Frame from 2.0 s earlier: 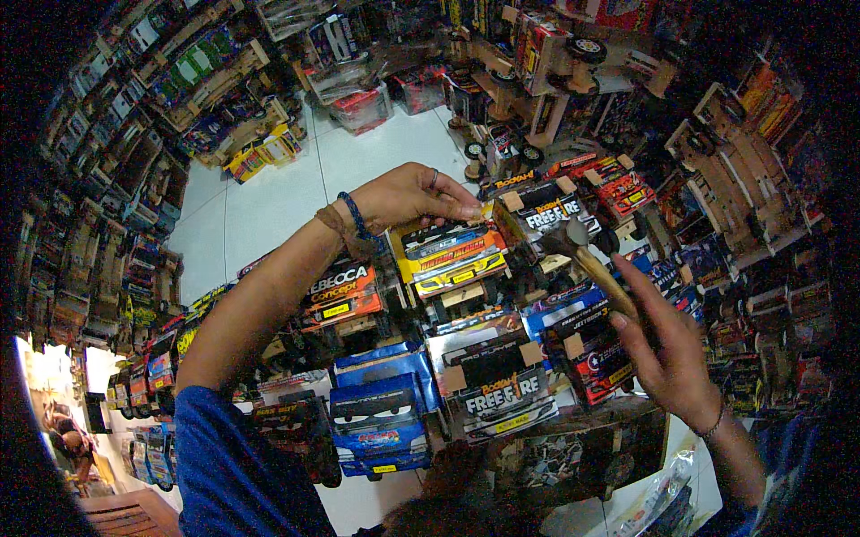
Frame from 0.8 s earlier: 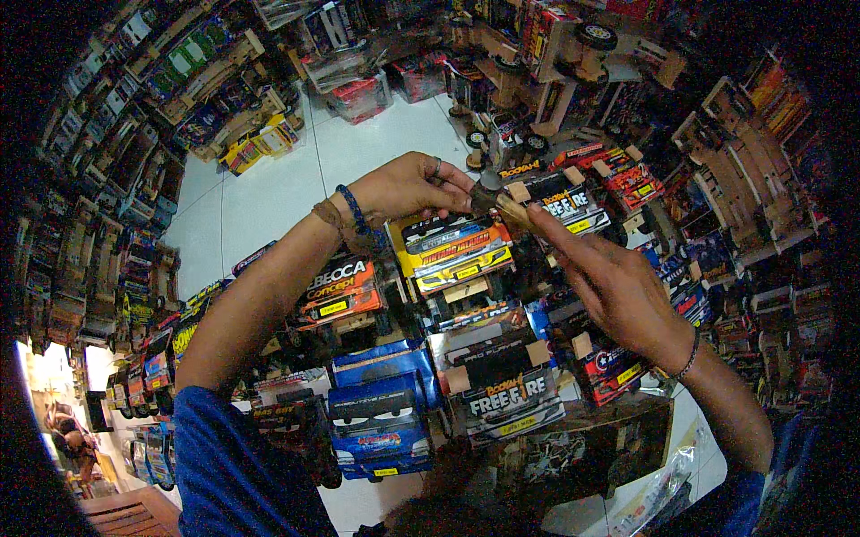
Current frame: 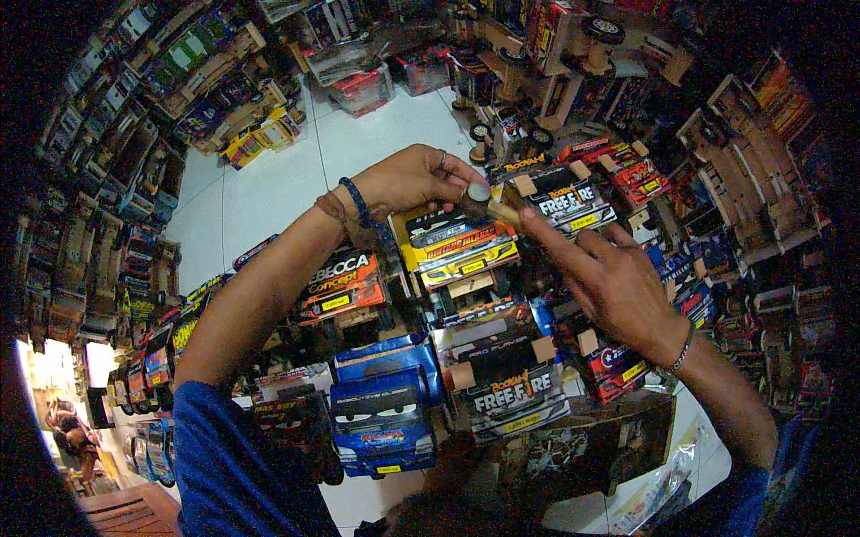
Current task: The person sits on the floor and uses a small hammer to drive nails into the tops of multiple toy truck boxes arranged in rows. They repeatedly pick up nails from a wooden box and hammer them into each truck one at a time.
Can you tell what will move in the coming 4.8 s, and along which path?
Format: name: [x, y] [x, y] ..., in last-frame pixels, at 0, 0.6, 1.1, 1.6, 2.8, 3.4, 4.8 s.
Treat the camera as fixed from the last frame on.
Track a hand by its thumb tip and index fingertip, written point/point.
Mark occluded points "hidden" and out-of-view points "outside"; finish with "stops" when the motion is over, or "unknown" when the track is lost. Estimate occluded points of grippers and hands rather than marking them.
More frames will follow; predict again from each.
small wooden-handled hammer: [511, 215] [534, 195] [517, 203] [798, 264] [639, 448] [715, 409] [627, 269]
small tan square tab with nail: hidden hidden hidden hidden hidden [691, 435] [413, 215]
left hand: [469, 199]/[480, 194] [471, 198]/[480, 192] [467, 195]/[479, 190] [470, 188]/[468, 185] [404, 165]/[424, 151] [641, 402]/[647, 380] [411, 212]/[411, 209]
right hand: [576, 268]/[535, 209] [577, 263]/[547, 198] [572, 265]/[537, 206] [773, 302]/[789, 251] [610, 437]/[614, 432] [698, 445]/[687, 430] [640, 301]/[623, 279]

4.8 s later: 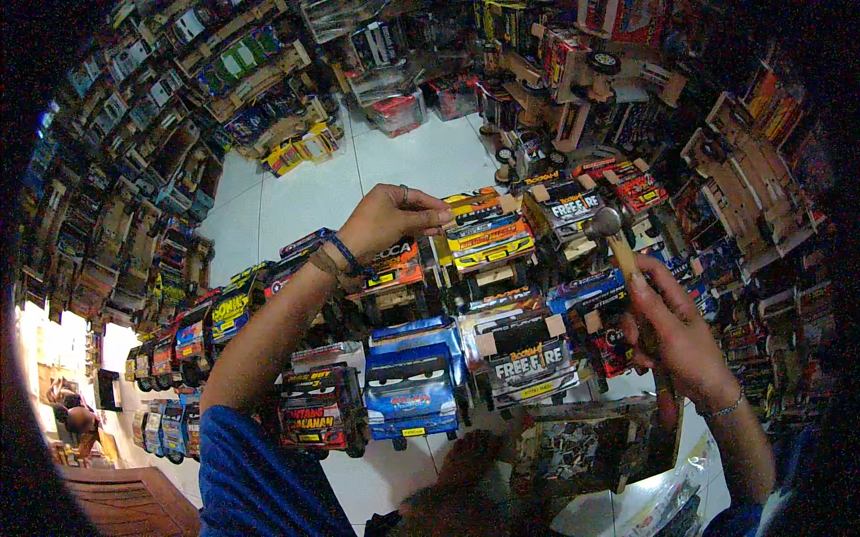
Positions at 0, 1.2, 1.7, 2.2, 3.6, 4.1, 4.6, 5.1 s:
small wooden-handled hammer: [625, 258] [500, 216] [496, 219] [501, 225] hidden [691, 377] [681, 374] [673, 368]
left hand: [447, 214]/[446, 214] [447, 217]/[447, 216] [446, 218]/[447, 213] [443, 217]/[445, 213] [455, 201]/[453, 172] [543, 468]/[555, 464] [532, 449]/[546, 440] [550, 472]/[546, 469]
right hand: [636, 282]/[623, 270] [558, 250]/[502, 207] [558, 247]/[499, 209] [562, 245]/[502, 208] [725, 275]/[736, 213] [692, 397]/[691, 385] [682, 393]/[678, 380] [675, 387]/[674, 372]

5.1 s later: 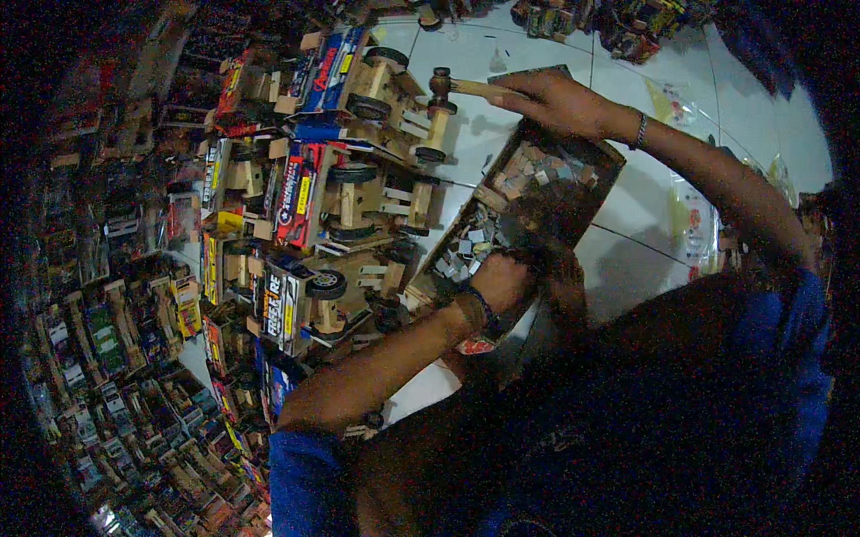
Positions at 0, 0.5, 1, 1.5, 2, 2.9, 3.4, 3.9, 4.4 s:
small wooden-handled hammer: [477, 90] [464, 75] [473, 70] outside [356, 31] [214, 265] [197, 285] [183, 311] [184, 295]
small tan square tab with nail: hidden [498, 275] [487, 269] [397, 314] [191, 319] [207, 298] [211, 296] stops
left hand: [524, 284]/[519, 286] [487, 279]/[483, 278] [483, 271]/[482, 258] [406, 340]/[398, 285] [187, 324]/[191, 304] [203, 304]/[210, 291] [206, 303]/[212, 290] stops
right hand: [499, 102]/[495, 88] [482, 88]/[482, 81] [489, 82]/[498, 86] [536, 3]/outside [380, 53]/[383, 53] [219, 276]/[223, 254] [204, 287]/[204, 273] [200, 302]/[174, 302] [217, 277]/[181, 297]

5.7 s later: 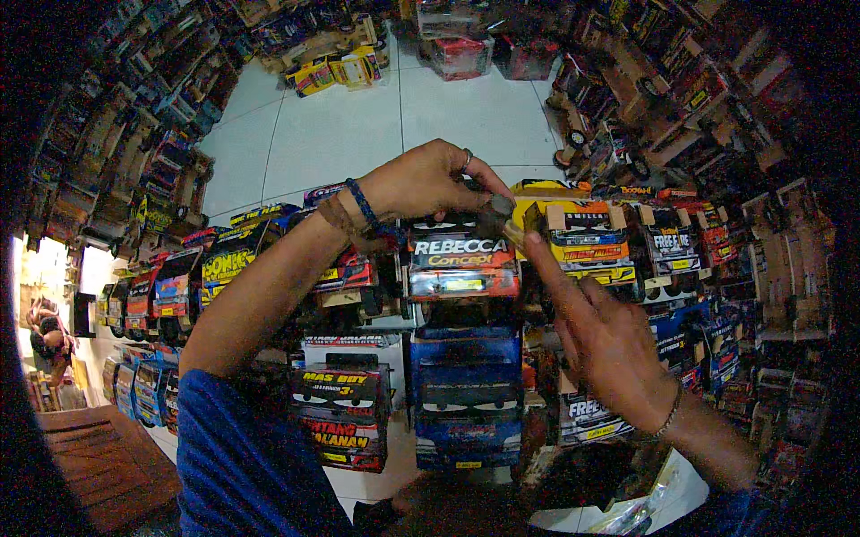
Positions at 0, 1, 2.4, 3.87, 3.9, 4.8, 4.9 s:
small wooden-handled hammer: [520, 240] [521, 224] [699, 471] [719, 471] [719, 470] [715, 467] [729, 457]
small tan square tab with nail: hidden hidden hidden [693, 470] [687, 467] [419, 215] [420, 213]
left hand: [498, 210]/[498, 201] [493, 210]/[500, 203] [450, 200]/[469, 179] [697, 465]/[696, 445] [689, 459]/[688, 438] [416, 203]/[416, 205] [416, 202]/[418, 204]
right hand: [587, 317]/[547, 240] [575, 304]/[545, 224] [689, 459]/[685, 460] [699, 496]/[686, 460] [700, 494]/[685, 461] [701, 496]/[688, 492] [708, 490]/[697, 485]

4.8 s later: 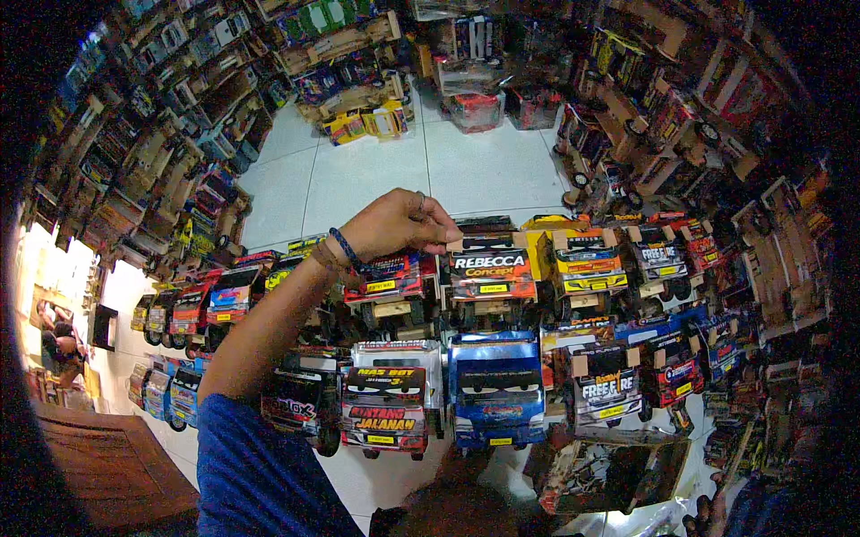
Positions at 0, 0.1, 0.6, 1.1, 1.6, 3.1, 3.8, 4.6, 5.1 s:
small wooden-handled hammer: [732, 463] [745, 450] [715, 297] [513, 245] [514, 252] [522, 241] [526, 248] [556, 212] [674, 333]
left hand: [452, 234]/[451, 237] [452, 233]/[453, 236] [452, 236]/[452, 239] [454, 236]/[452, 241] [453, 239]/[454, 240] [453, 239]/[452, 243] [451, 239]/[452, 243] [452, 240]/[451, 243] [469, 221]/[464, 217]
right hand: [721, 491]/[708, 493] [728, 484]/[716, 485] [717, 363]/[721, 332] [564, 311]/[543, 255] [573, 311]/[544, 261] [585, 311]/[552, 255] [590, 317]/[553, 260] [616, 301]/[593, 243] [793, 377]/[800, 351]

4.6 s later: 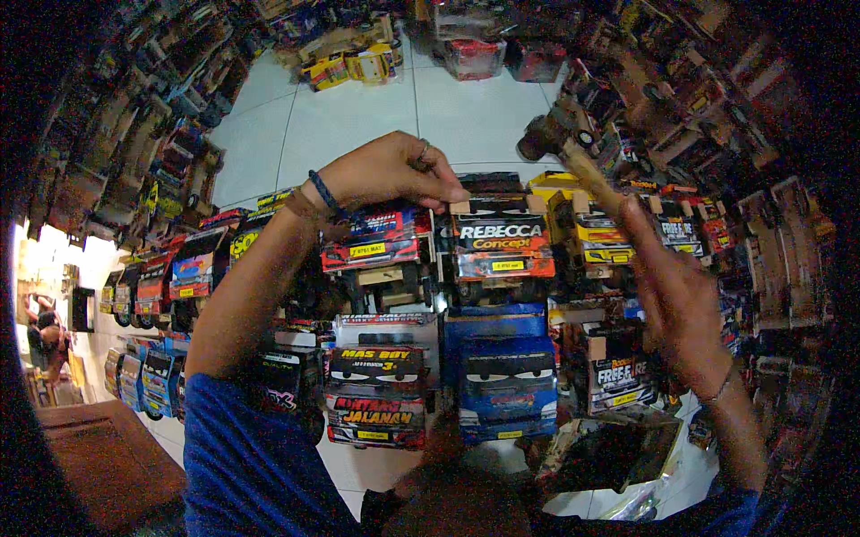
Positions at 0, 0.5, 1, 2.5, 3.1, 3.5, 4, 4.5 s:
small wooden-handled hammer: [589, 172] [691, 318] [719, 390] [704, 390] [728, 429] [735, 441] [748, 445] [685, 417]
small tan square tab with nail: hidden hidden hidden hidden [645, 364] [544, 378] [545, 373] [551, 371]
left hand: [458, 195]/[454, 197] [484, 173]/[475, 167] [563, 461]/[565, 460] [586, 471]/[590, 469] [647, 393]/[648, 359] [555, 374]/[546, 364] [547, 367]/[544, 356] [555, 366]/[557, 356]
right hand: [646, 282]/[632, 215] [801, 387]/[807, 360] [712, 389]/[710, 382] [697, 393]/[693, 380] [732, 408]/[742, 396] [754, 412]/[743, 400] [735, 468]/[738, 453] [677, 457]/[687, 414]

